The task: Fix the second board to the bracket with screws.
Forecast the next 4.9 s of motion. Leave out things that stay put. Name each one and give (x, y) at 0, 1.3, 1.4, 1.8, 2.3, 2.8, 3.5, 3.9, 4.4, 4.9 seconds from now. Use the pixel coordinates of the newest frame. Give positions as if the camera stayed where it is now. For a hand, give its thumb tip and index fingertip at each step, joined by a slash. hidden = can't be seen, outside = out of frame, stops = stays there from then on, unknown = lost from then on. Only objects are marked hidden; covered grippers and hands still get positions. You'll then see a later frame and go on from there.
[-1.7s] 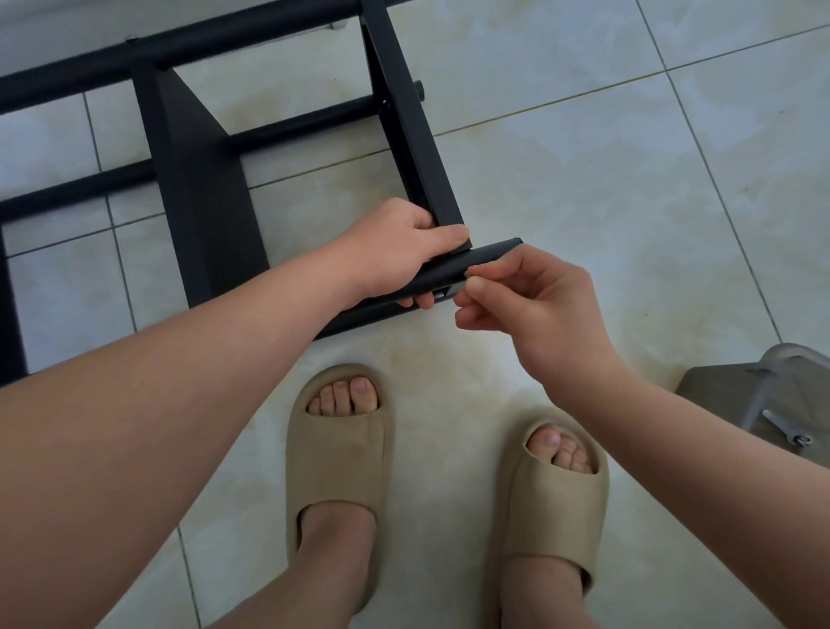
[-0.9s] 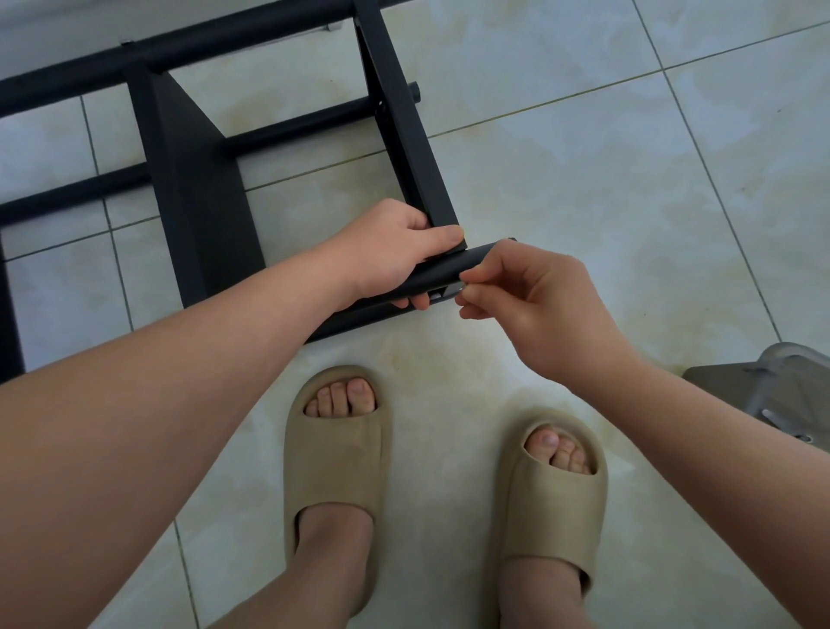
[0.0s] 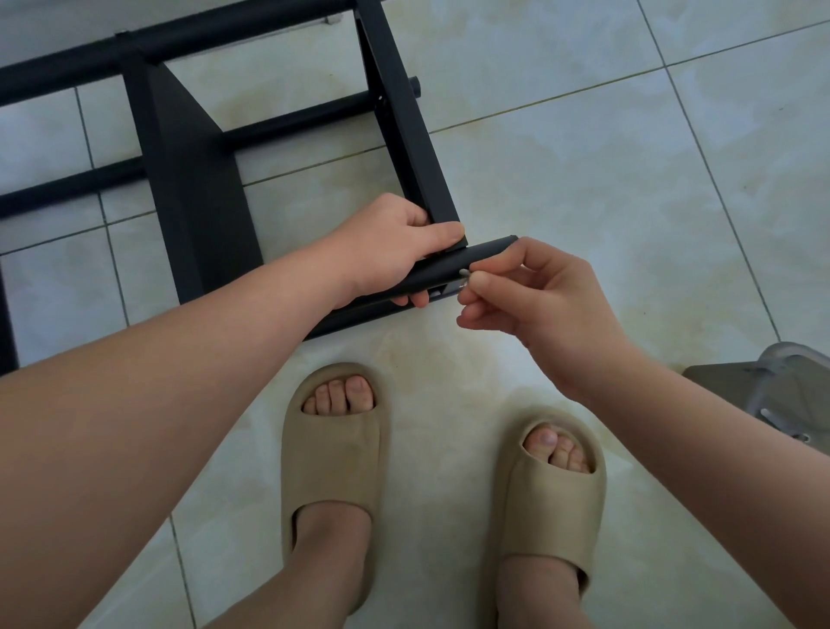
black metal shelf rack: (205, 189) (205, 190) (205, 190) (205, 190) (199, 200) (434, 210) stops
translucent gray plastic container: (776, 399) (776, 399) (776, 399) (776, 399) (776, 399) (776, 399) outside outside outside (828, 468)
left hand: (463, 227)/(443, 263) (460, 227)/(440, 263) (462, 228)/(439, 262) (461, 229)/(441, 259) (456, 201)/(433, 244) (702, 309)/(671, 261) (754, 431)/(757, 435) (750, 431)/(739, 433) (737, 421)/(725, 422) (735, 415)/(712, 415)
right hand: (475, 286)/(481, 285) (469, 287)/(472, 288) (465, 287)/(470, 290) (462, 278)/(487, 268) (462, 289)/(488, 256) (773, 426)/(787, 336) (804, 481)/(793, 457) (809, 463)/(801, 456) (777, 477)/(762, 467) (753, 480)/(732, 471)

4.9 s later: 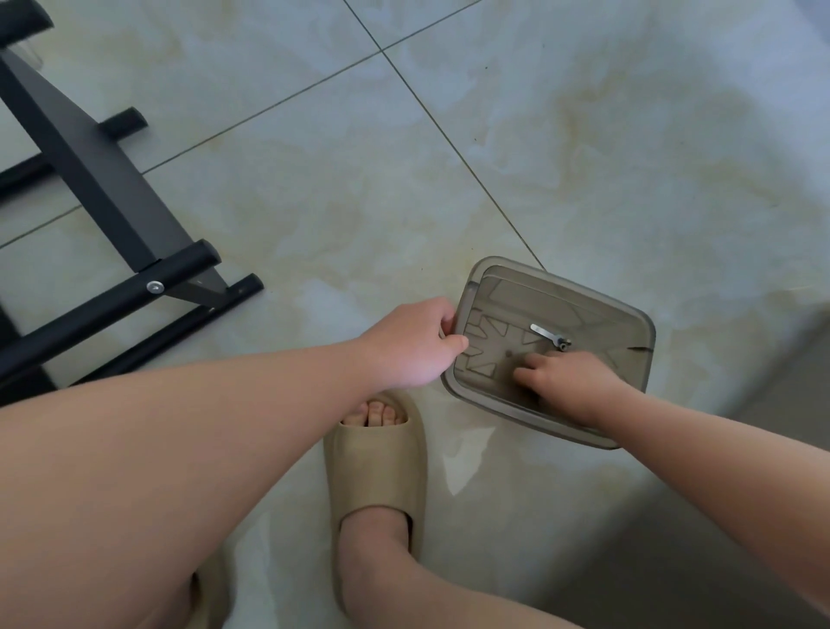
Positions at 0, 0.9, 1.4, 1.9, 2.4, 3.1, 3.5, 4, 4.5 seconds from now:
black metal shelf rack: (80, 236) (80, 236) (80, 236) outside outside outside outside outside outside
translucent gray plastic container: (547, 351) (510, 377) stops
small metal nut: hidden (490, 298) (173, 228) hidden hidden hidden (133, 364) hidden hidden
left hand: (463, 334)/(450, 340) (417, 283)/(413, 307) (167, 201)/(211, 251) (121, 223)/(75, 264) (169, 295)/(147, 335) (183, 349)/(142, 368) (153, 359)/(186, 359) (202, 367)/(144, 371) (204, 371)/(144, 373)
right hand: (539, 380)/(528, 378) (493, 303)/(490, 301) (172, 241)/(141, 226) (141, 288)/(182, 261) (172, 365)/(225, 339) (179, 399)/(117, 267) (183, 390)/(127, 261) stops

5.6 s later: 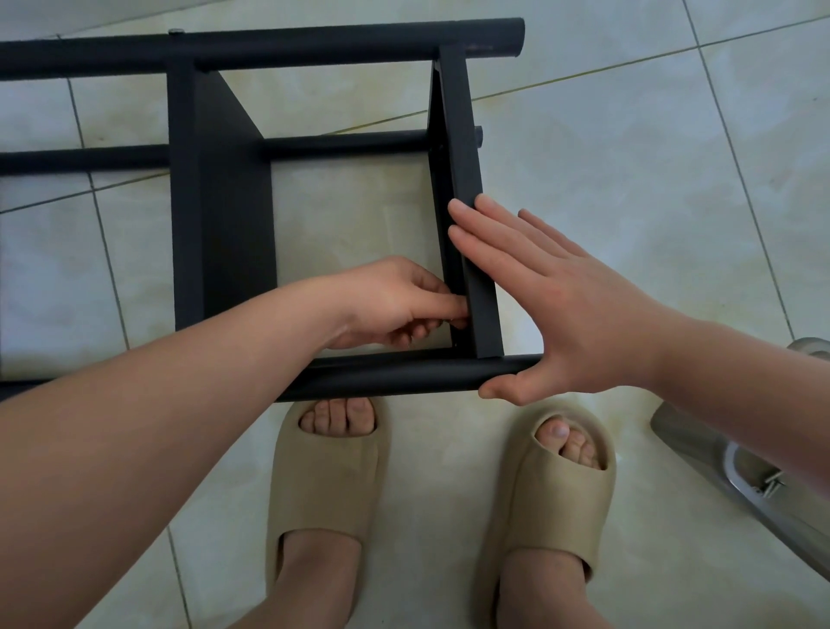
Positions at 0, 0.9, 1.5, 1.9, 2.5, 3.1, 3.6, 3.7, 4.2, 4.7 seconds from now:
left hand: (470, 311)/(459, 331) (464, 337)/(474, 340) (469, 337)/(480, 345) (470, 346)/(479, 348) (471, 342)/(479, 346) (471, 342)/(480, 345) (469, 342)/(479, 345) (466, 342)/(480, 344) stops

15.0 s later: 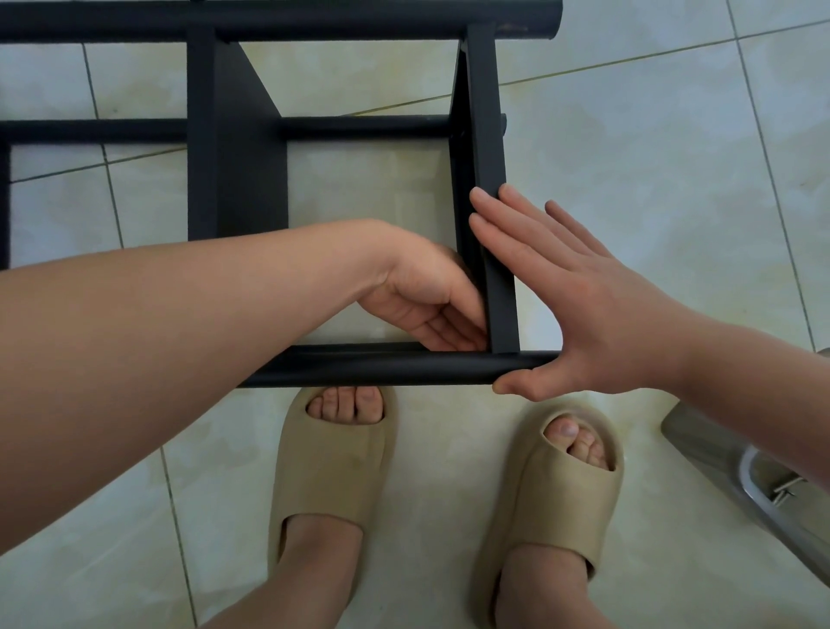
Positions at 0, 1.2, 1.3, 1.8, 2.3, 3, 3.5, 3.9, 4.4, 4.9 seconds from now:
left hand: (488, 332)/(501, 341) (478, 337)/(494, 336) (486, 337)/(495, 344) (478, 343)/(492, 344) (480, 340)/(491, 346) (486, 343)/(491, 339) (481, 347)/(494, 344) stops

